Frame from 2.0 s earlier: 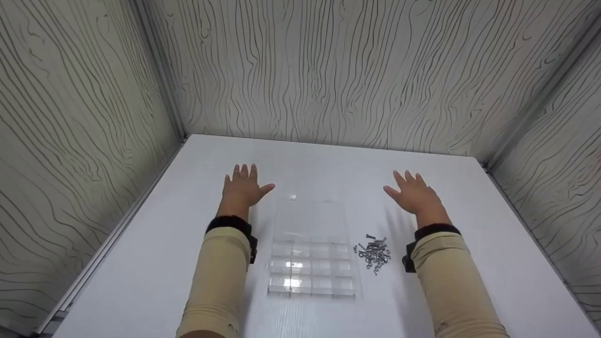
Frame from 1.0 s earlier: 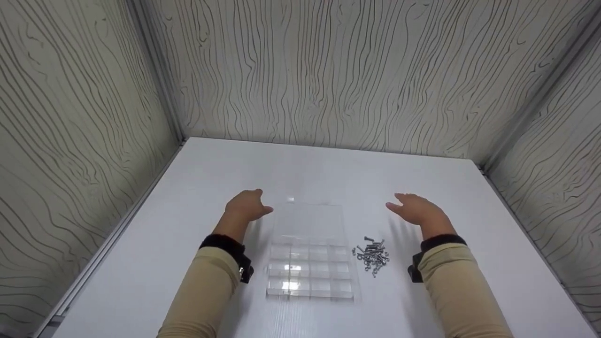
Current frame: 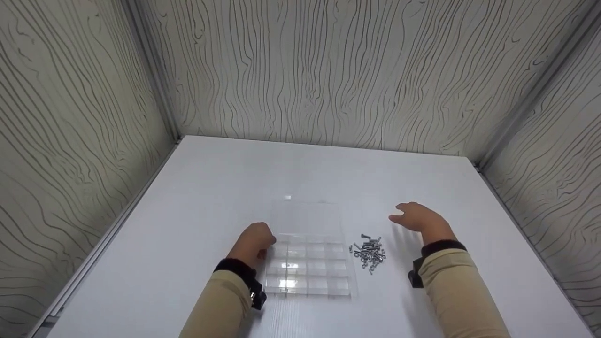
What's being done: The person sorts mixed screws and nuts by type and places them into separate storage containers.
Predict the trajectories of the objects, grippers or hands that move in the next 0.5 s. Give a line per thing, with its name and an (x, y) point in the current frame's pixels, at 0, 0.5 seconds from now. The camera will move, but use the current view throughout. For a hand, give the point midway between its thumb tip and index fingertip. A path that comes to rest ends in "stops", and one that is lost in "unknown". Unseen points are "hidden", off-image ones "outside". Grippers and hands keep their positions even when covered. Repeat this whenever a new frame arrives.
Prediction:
right hand: (400, 221) (388, 230)

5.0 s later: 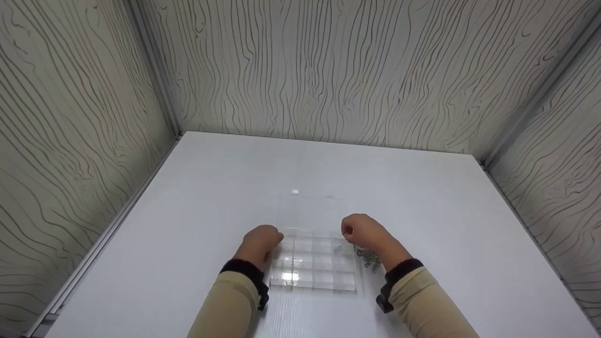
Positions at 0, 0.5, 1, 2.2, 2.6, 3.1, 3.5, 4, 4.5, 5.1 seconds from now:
short dark screw: hidden hidden hidden (352, 229) (330, 230) (331, 232) (318, 236) stops
right hand: (353, 244) (351, 249) (363, 244) (360, 239) (339, 240) (340, 239) (357, 242) (363, 256) stops

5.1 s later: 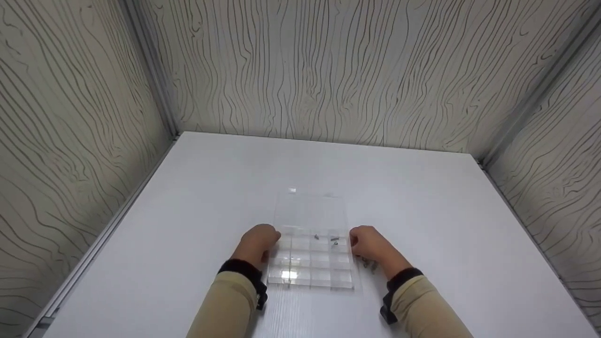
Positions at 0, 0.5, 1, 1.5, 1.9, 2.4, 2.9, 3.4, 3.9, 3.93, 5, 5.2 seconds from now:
small metal nut: hidden (358, 247) (345, 232) (324, 246) (325, 260) stops
tiny metal nut: hidden hidden hidden hidden hidden hidden (357, 253) (357, 248) (331, 240) (329, 241) hidden hidden
right hand: (359, 256) (368, 253) (352, 240) (333, 253) (336, 253) (358, 248) (366, 261) (366, 257) (339, 249) (337, 251) (352, 241) (365, 247)

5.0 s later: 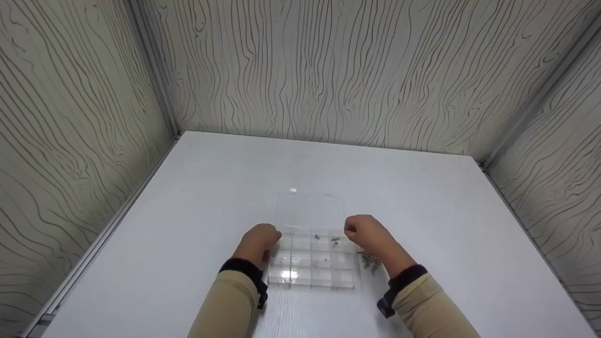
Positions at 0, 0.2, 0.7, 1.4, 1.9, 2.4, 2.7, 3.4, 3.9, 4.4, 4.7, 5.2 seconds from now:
small metal nut: hidden hidden (359, 249) (351, 238) (343, 252) (342, 261) stops
silver screw: hidden hidden hidden hidden hidden hidden hidden (365, 246) (353, 233) (343, 239) stops
right hand: (353, 242) (366, 248) (369, 260) (358, 248) (352, 261) (357, 251) (368, 250) (375, 256) (361, 243) (352, 249) (350, 248) (366, 245)

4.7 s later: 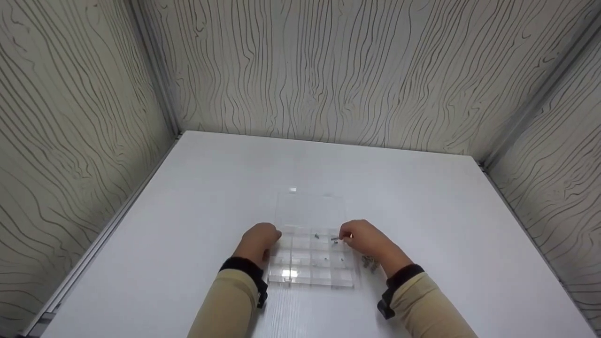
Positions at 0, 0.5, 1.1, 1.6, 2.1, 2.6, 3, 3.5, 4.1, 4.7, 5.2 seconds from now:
silver screw: hidden hidden (362, 249) (362, 239) (346, 228) (345, 236) (345, 242) stops
silver screw: hidden hidden hidden hidden hidden hidden hidden hidden (372, 242) (370, 236) (345, 234)
right hand: (350, 247) (366, 244) (371, 258) (369, 248) (352, 238) (352, 248) (353, 245) (370, 240) (381, 252) (377, 246) (353, 242)

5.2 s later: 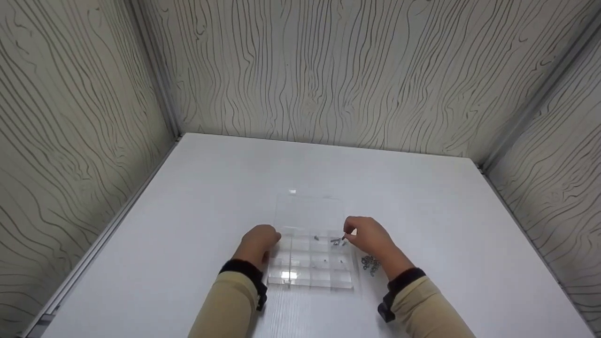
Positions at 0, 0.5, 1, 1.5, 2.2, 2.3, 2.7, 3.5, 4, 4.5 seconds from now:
silver screw: (345, 236) (338, 241) stops
silver screw: hidden hidden hidden hidden (366, 247) (366, 247) (355, 236) (340, 250) (336, 254) (336, 254)
right hand: (352, 244) (346, 248) (354, 243) (373, 245) (375, 256) (375, 255) (361, 246) (349, 260) (355, 253) (377, 248)

